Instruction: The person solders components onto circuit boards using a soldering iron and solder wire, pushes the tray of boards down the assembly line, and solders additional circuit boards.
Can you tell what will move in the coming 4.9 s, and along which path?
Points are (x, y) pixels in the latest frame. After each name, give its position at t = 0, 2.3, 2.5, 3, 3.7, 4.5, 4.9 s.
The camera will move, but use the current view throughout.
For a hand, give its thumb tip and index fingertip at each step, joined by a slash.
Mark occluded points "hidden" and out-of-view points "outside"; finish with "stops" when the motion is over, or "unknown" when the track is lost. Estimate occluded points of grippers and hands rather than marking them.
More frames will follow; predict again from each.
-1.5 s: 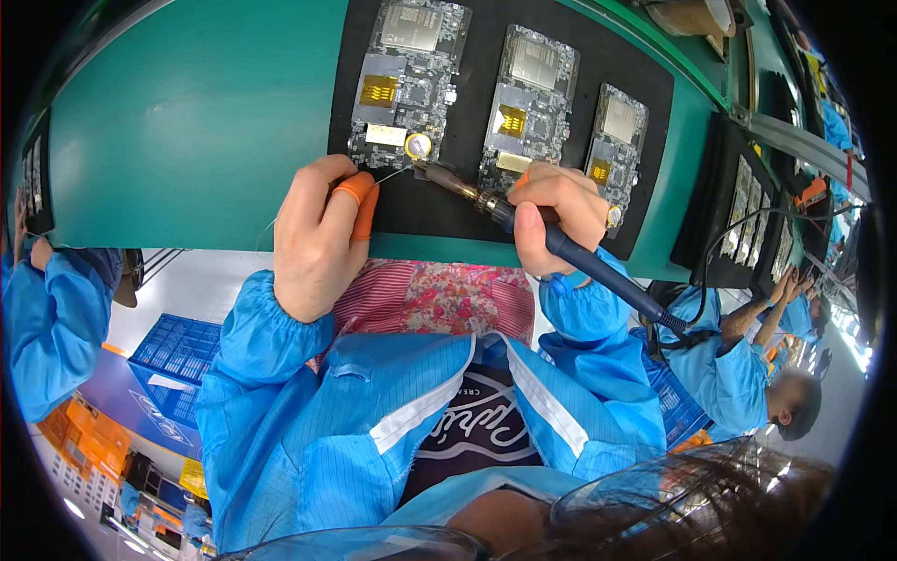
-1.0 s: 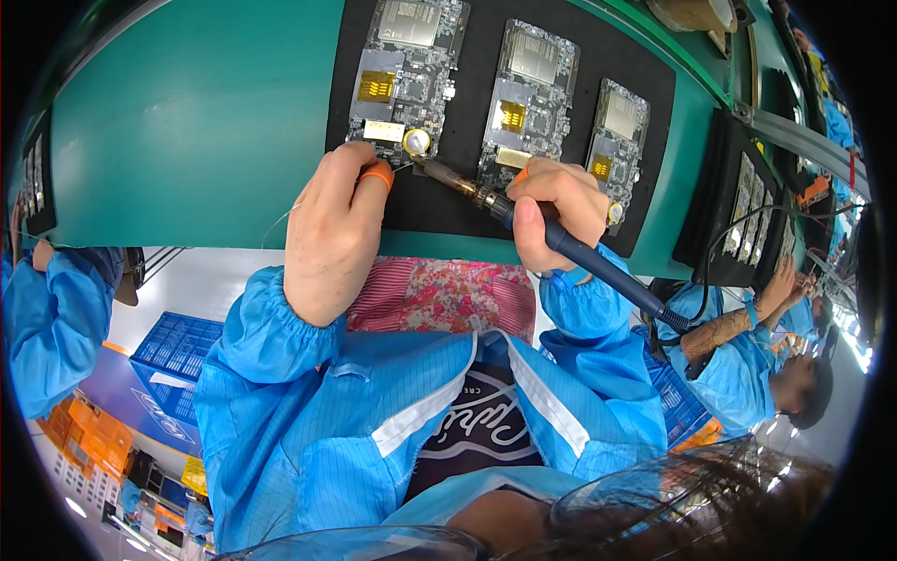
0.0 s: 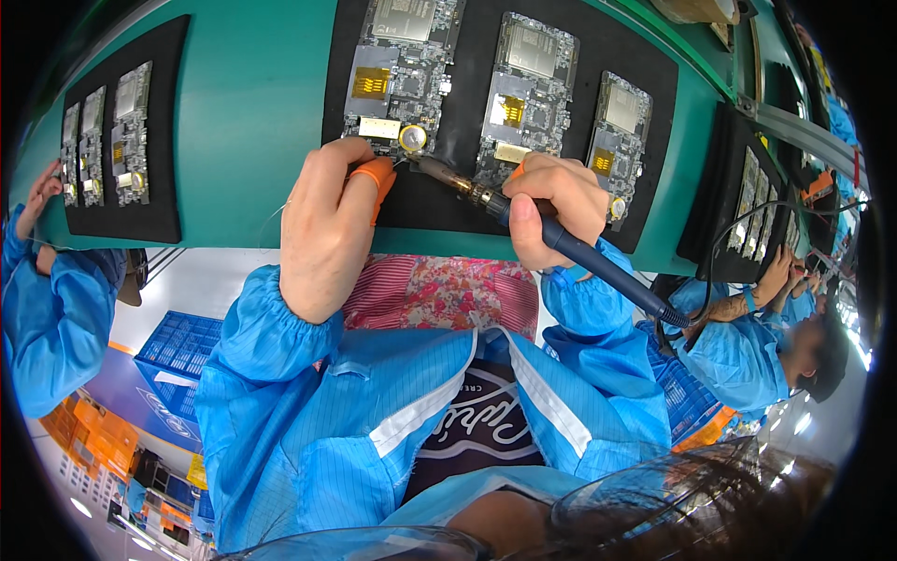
soldering iron with blue handle: (547, 229) (710, 259) (760, 211) (775, 157) (637, 239) (634, 248) (633, 249)
thin solder wire: (395, 164) (338, 178) (348, 186) (387, 198) (494, 190) (496, 191) (502, 188)
left hand: (377, 186)/(375, 169) (319, 192)/(318, 177) (322, 196)/(322, 185) (363, 205)/(358, 192) (467, 200)/(468, 193) (471, 201)/(473, 191) (481, 199)/(485, 191)
right hand: (511, 195)/(520, 198) (729, 255)/(710, 241) (771, 183)/(765, 173) (782, 132)/(765, 124) (623, 226)/(632, 215) (620, 224)/(621, 224) (617, 224)/(619, 223)

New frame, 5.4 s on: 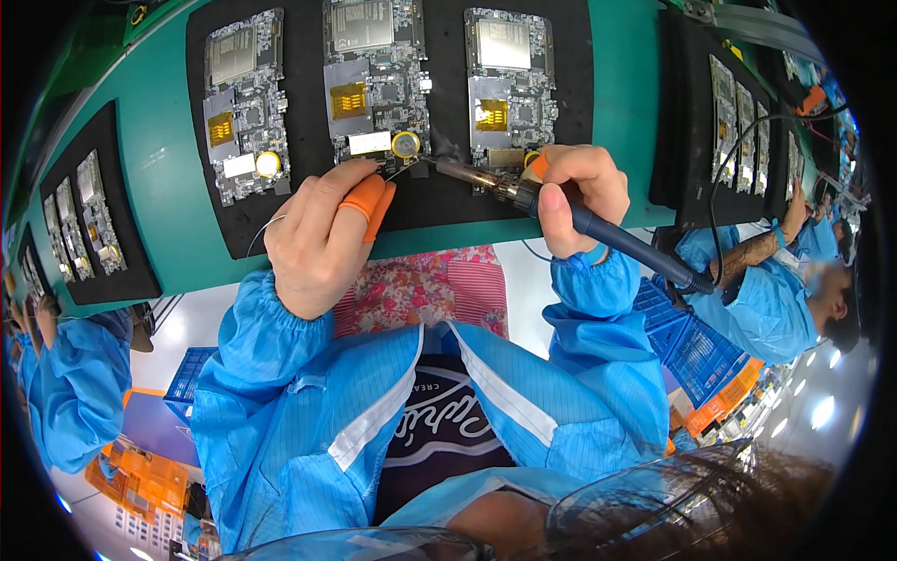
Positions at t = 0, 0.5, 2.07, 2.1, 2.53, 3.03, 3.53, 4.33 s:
soldering iron with blue handle: (563, 210) (560, 212) (550, 219) (549, 219) (620, 196) (549, 172) (556, 225) (549, 227)
thin solder wire: (394, 177) (409, 177) (393, 173) (393, 173) (338, 215) (327, 219) (379, 206) (392, 195)
black foam tray with three circuit boards: (383, 100) (383, 100) (383, 100) (383, 100) (383, 100) (261, 122) stops
left hand: (378, 191)/(368, 184) (375, 200)/(377, 192) (369, 197)/(370, 177) (370, 196)/(372, 176) (341, 228)/(322, 200) (315, 234)/(295, 222) (360, 222)/(347, 214) (375, 213)/(370, 201)

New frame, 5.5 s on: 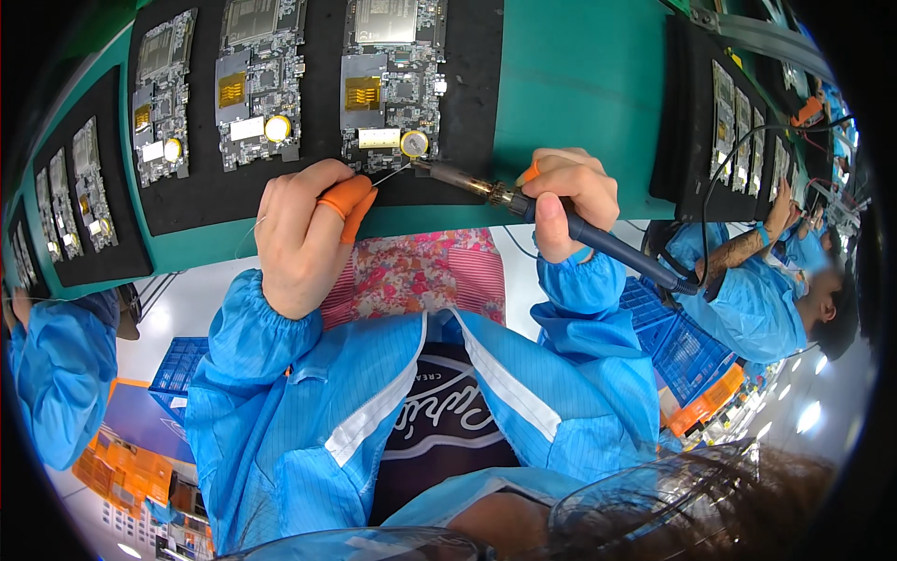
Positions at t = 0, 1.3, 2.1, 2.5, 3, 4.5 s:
soldering iron with blue handle: (558, 217) (565, 219) (658, 244) (724, 280) (801, 351) (732, 224)
black foam tray with three circuit boards: (276, 93) (276, 93) (336, 67) (369, 76) (661, 111) (751, 136)
black foam tray with three circuit boards: (74, 196) (74, 196) (74, 196) (74, 196) (74, 196) (101, 174)
left hand: (362, 193)/(358, 180) (184, 207)/(159, 189) (166, 159)/(175, 135) (207, 163)/(205, 107) (494, 101)/(481, 46) (81, 260)/(70, 255)
right hand: (537, 194)/(535, 193) (575, 203)/(568, 200) (670, 222)/(645, 209) (745, 263)/(723, 251) (817, 369)/(819, 351) (768, 222)/(759, 185)

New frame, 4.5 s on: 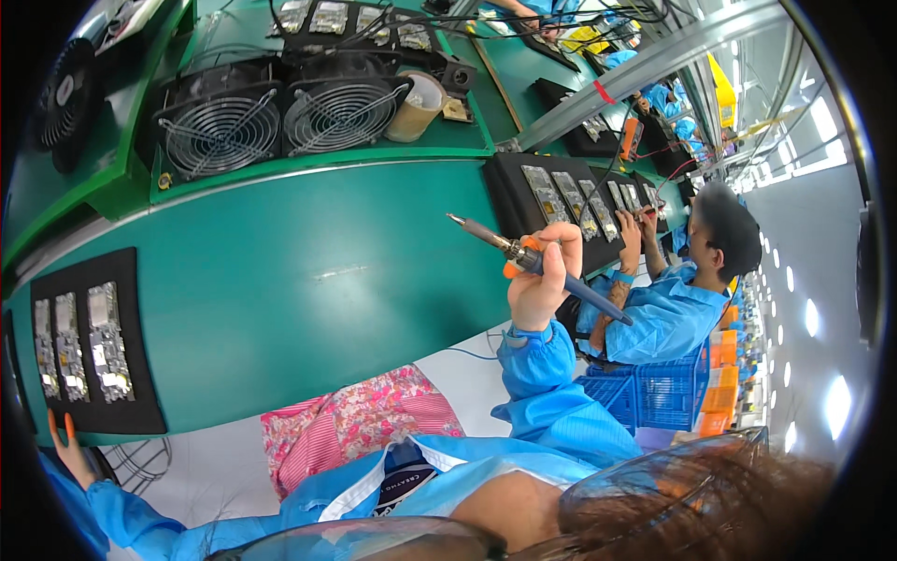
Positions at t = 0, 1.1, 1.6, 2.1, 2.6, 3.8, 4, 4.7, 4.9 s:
soldering iron with blue handle: (540, 265) (526, 255) (516, 268) (435, 304) (434, 318) stops
thin solder wire: hidden hidden hidden (217, 331) (316, 351) (324, 333) (307, 347) (319, 339) (320, 338)
black foam tray with three circuit boards: (84, 346) (96, 347) (271, 307) (359, 278) stops
left hand: (64, 420)/(52, 410) (75, 415)/(51, 410) (228, 393)/(170, 377) (242, 354)/(229, 330) (300, 365)/(296, 356) (316, 347)/(314, 340) (306, 352)/(297, 332) (308, 356)/(305, 344) (307, 355)/(305, 342)
right hand: (555, 247)/(545, 234) (548, 233)/(535, 224) (528, 249)/(519, 238) (404, 315)/(420, 289) (411, 311)/(416, 307) (399, 314)/(408, 314) stops

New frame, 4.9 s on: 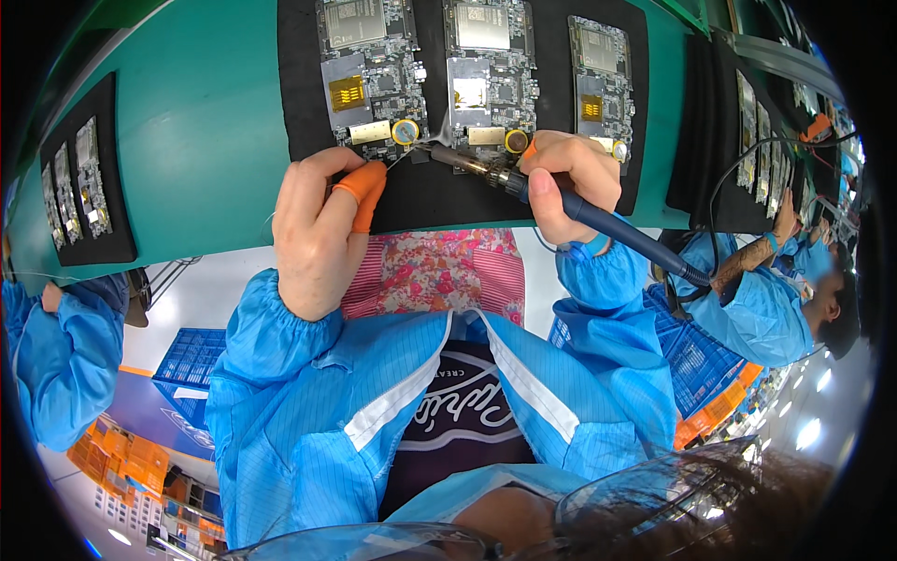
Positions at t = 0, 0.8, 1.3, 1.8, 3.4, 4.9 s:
soldering iron with blue handle: (563, 201) (554, 203) (552, 203) (567, 209) (502, 177) (487, 184)
thin solder wire: (394, 163) (380, 174) (396, 157) (272, 216) (322, 172) (315, 174)
left hand: (368, 182)/(368, 165) (357, 187)/(353, 170) (375, 169)/(374, 157) (266, 189)/(242, 148) (302, 192)/(292, 184) (297, 190)/(284, 182)
right hand: (527, 173)/(538, 174) (514, 177)/(527, 177) (514, 177)/(527, 179) (567, 215)/(568, 180) (464, 154)/(477, 145) (464, 159)/(478, 151)

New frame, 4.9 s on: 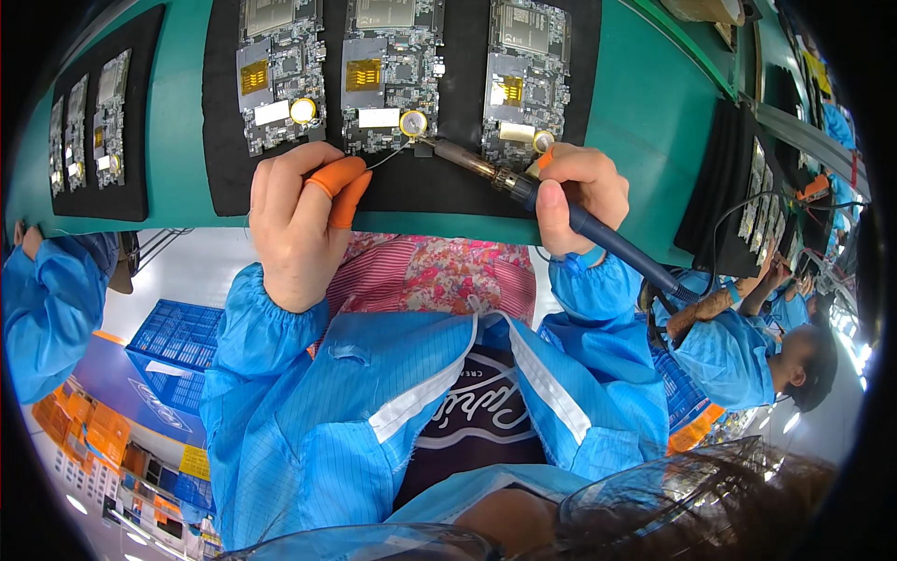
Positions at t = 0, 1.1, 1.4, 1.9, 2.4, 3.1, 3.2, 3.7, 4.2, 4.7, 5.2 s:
soldering iron with blue handle: (555, 208) (572, 190) (555, 201) (554, 202) (554, 200) (641, 217) (647, 222) (642, 227) (639, 226) (645, 235) (634, 227)
thin solder wire: (381, 163) (358, 165) (383, 167) (388, 159) (409, 148) (482, 178) (503, 174) (511, 162) (524, 159) (497, 154) (509, 159)
left hand: (355, 175)/(349, 164) (339, 177)/(329, 163) (360, 179)/(350, 164) (364, 172)/(358, 158) (384, 161)/(383, 145) (448, 182)/(445, 166) (477, 182)/(476, 169) (488, 173)/(492, 160) (502, 167)/(504, 162) (483, 163)/(485, 150) (483, 165)/(494, 152)
right hand: (539, 181)/(552, 176) (548, 189)/(565, 163) (525, 180)/(542, 173) (518, 177)/(535, 174) (518, 177)/(534, 172) (648, 206)/(640, 195) (652, 206)/(644, 199) (631, 200)/(627, 200) (627, 198)/(626, 201) (637, 214)/(635, 212) (620, 202)/(622, 204)

